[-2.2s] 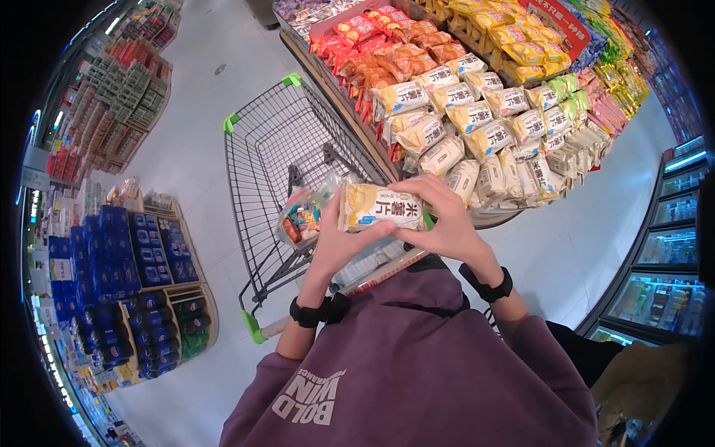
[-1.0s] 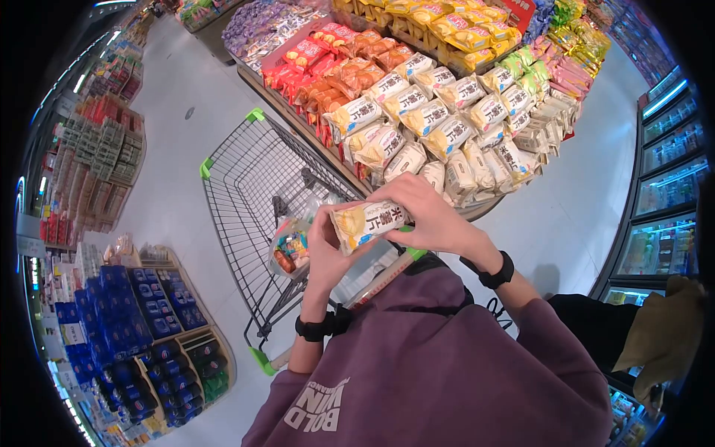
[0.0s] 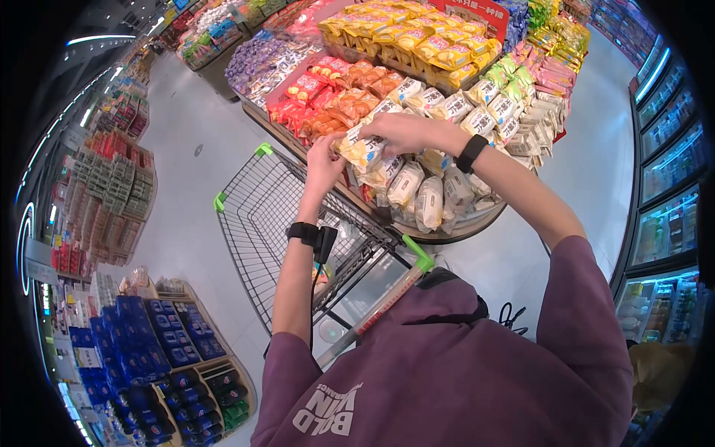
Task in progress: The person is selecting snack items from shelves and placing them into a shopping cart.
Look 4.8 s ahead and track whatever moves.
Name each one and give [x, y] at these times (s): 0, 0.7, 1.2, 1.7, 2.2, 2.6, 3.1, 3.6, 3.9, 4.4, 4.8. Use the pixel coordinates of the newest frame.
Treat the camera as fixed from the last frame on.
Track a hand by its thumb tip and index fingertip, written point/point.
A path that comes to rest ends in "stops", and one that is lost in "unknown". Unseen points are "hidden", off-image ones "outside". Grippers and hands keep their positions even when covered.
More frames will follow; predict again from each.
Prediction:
teal snack packet: hidden hidden hidden hidden hidden hidden hidden hidden hidden [270, 260] [289, 236]
left hand: [344, 156]/[343, 135] [362, 151]/[349, 133] [362, 150]/[347, 129] [368, 281]/[344, 253] [387, 316]/[350, 263] [389, 316]/[349, 265] [300, 293]/[287, 282] [298, 337]/[295, 325] [286, 341]/[291, 319] [272, 318]/[271, 309] [269, 310]/[264, 310]
right hand: [385, 155]/[361, 138] [363, 147]/[355, 124] [366, 143]/[362, 116] [396, 279]/[380, 250] [393, 275]/[386, 253] [392, 272]/[386, 257] [331, 266]/[328, 259] [305, 275]/[305, 272] [301, 275]/[303, 271] [277, 261]/[278, 254] [303, 245]/[308, 236]

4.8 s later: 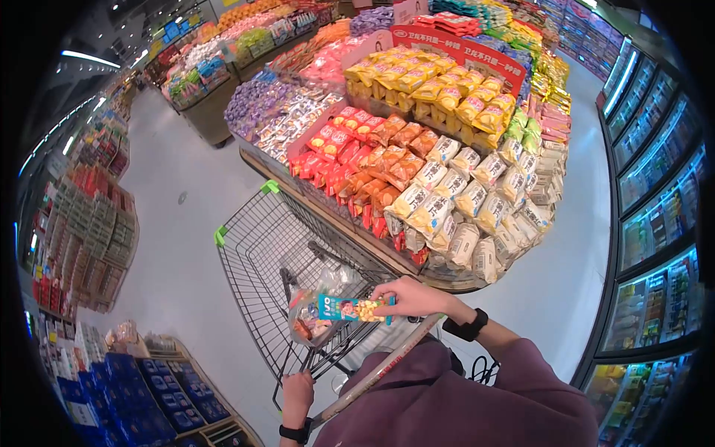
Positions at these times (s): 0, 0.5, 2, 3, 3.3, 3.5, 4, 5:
teal snack packet: [355, 308] [370, 260] [479, 234] [309, 316] hidden hidden hidden hidden
left hand: [313, 380]/[307, 381] [381, 288]/[377, 270] [478, 260]/[467, 236] [305, 359]/[297, 350] [307, 362]/[298, 352] [306, 362]/[295, 350] [291, 348]/[283, 331] [306, 305]/[298, 296]
right hand: [376, 316]/[375, 305] [399, 291]/[396, 275] [480, 251]/[477, 235] [306, 310]/[312, 307] [325, 308]/[324, 307] [331, 308]/[325, 306] [332, 306]/[318, 305] [283, 285]/[303, 293]

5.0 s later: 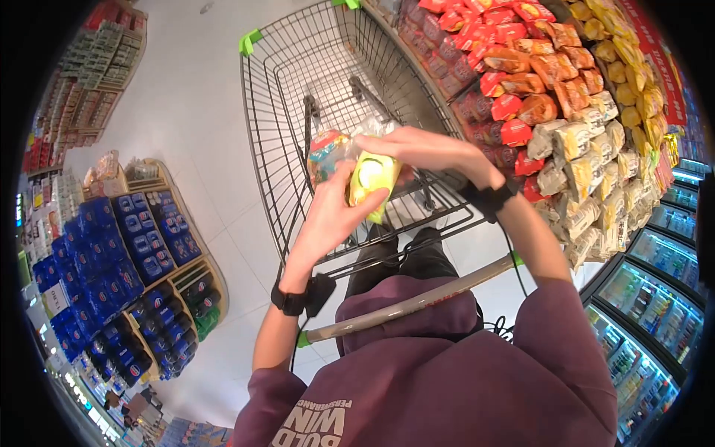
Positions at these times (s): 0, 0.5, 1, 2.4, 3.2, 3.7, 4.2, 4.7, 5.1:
green cucumber chip bag: [373, 182] [546, 252] [628, 237] [619, 271] [627, 274] [628, 277] [617, 283] [614, 292] [607, 305]
left hand: [382, 195]/[365, 170] [538, 246]/[527, 196] [621, 261]/[625, 225] [607, 271]/[626, 266] [618, 288]/[626, 255] [621, 296]/[627, 260] [615, 285]/[611, 267] [597, 303]/[617, 276] [589, 317]/[611, 300]
right hand: [361, 154]/[380, 172] [551, 279]/[558, 230] [625, 258]/[623, 239] [615, 278]/[633, 266] [621, 293]/[643, 253] [630, 277]/[634, 260] [635, 270]/[619, 273] [617, 299]/[629, 275] [600, 318]/[627, 286]

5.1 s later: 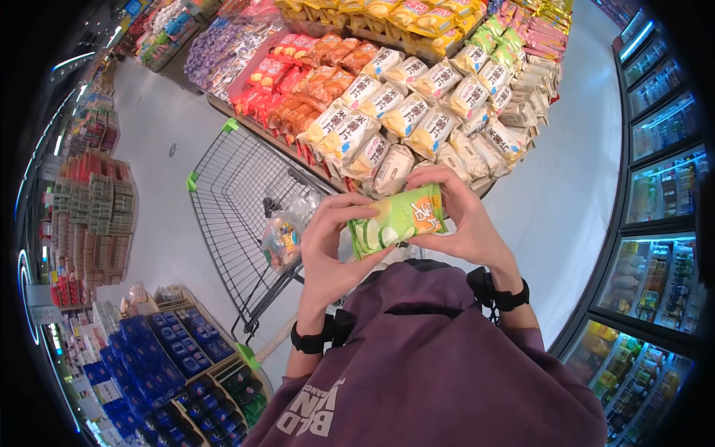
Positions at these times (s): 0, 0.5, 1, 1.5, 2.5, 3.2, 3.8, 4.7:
green cucumber chip bag: [397, 220] [389, 237] [452, 208] [548, 117] [532, 65] [492, 42] stops
left hand: [390, 247]/[374, 212] [377, 277]/[348, 229] [450, 237]/[434, 192] [553, 127]/[536, 106] [542, 90]/[523, 75] [502, 52]/[499, 32] [504, 47]/[500, 30] [528, 54]/[526, 41]
right hand: [412, 239]/[413, 182] [403, 249]/[412, 201] [497, 177]/[480, 190] [569, 126]/[568, 86] [554, 66]/[542, 46] [508, 42]/[492, 23] [505, 40]/[493, 23] [533, 31]/[523, 24]

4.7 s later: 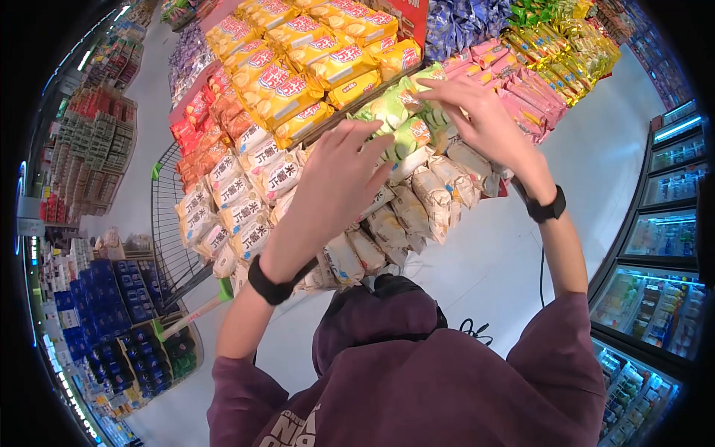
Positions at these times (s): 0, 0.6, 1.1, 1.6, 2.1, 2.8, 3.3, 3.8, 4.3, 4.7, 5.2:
teal snack packet: hidden hidden hidden hidden hidden [221, 233] [182, 229] [163, 245] [202, 235] [209, 233] [218, 227]
left hand: [387, 166]/[391, 143] [283, 327]/[279, 324] [205, 364]/[202, 360] [174, 310]/[173, 306] [196, 238]/[198, 237] [217, 236]/[218, 234] [175, 225]/[175, 225] [153, 239]/[159, 235] [191, 246]/[193, 248] [207, 249]/[202, 245] [208, 240]/[205, 242]
right hand: [449, 110]/[426, 99] [272, 314]/[254, 313] [203, 355]/[194, 353] [202, 304]/[192, 294] [190, 285]/[197, 281] [195, 274]/[198, 273] [183, 275]/[186, 270] [156, 259]/[165, 240] [196, 236]/[203, 231] [212, 241]/[216, 238] [220, 240]/[220, 241]

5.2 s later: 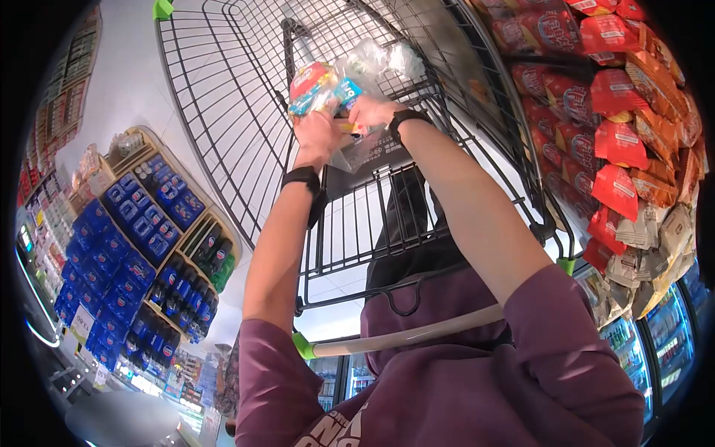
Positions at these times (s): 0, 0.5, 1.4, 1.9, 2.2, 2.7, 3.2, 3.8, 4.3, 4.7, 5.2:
white rice chip bag with pink mark: hidden hidden hidden hidden hidden [328, 127] [365, 172] [588, 383] [608, 393] [600, 386] [587, 383]
clear plastic bag of snacks: [325, 103] [333, 115] [332, 111] [333, 110] [329, 108] [326, 103] [316, 94] stops
left hand: [341, 123]/[322, 125] [308, 153]/[296, 160] [302, 156]/[298, 163] [310, 160]/[304, 157] [310, 164]/[309, 160] [299, 155]/[291, 163] [386, 209]/[352, 141] [555, 389]/[614, 364] [594, 401]/[616, 374] [583, 400]/[605, 369] [579, 390]/[591, 366]
right hand: [360, 119]/[355, 120] [348, 121]/[362, 111] [348, 112]/[359, 106] [339, 139]/[337, 130] [335, 130]/[337, 124] [335, 139]/[339, 126] [343, 166]/[358, 160] [567, 405]/[600, 365] [634, 383]/[637, 370] [629, 374]/[624, 367] [618, 370]/[614, 366]

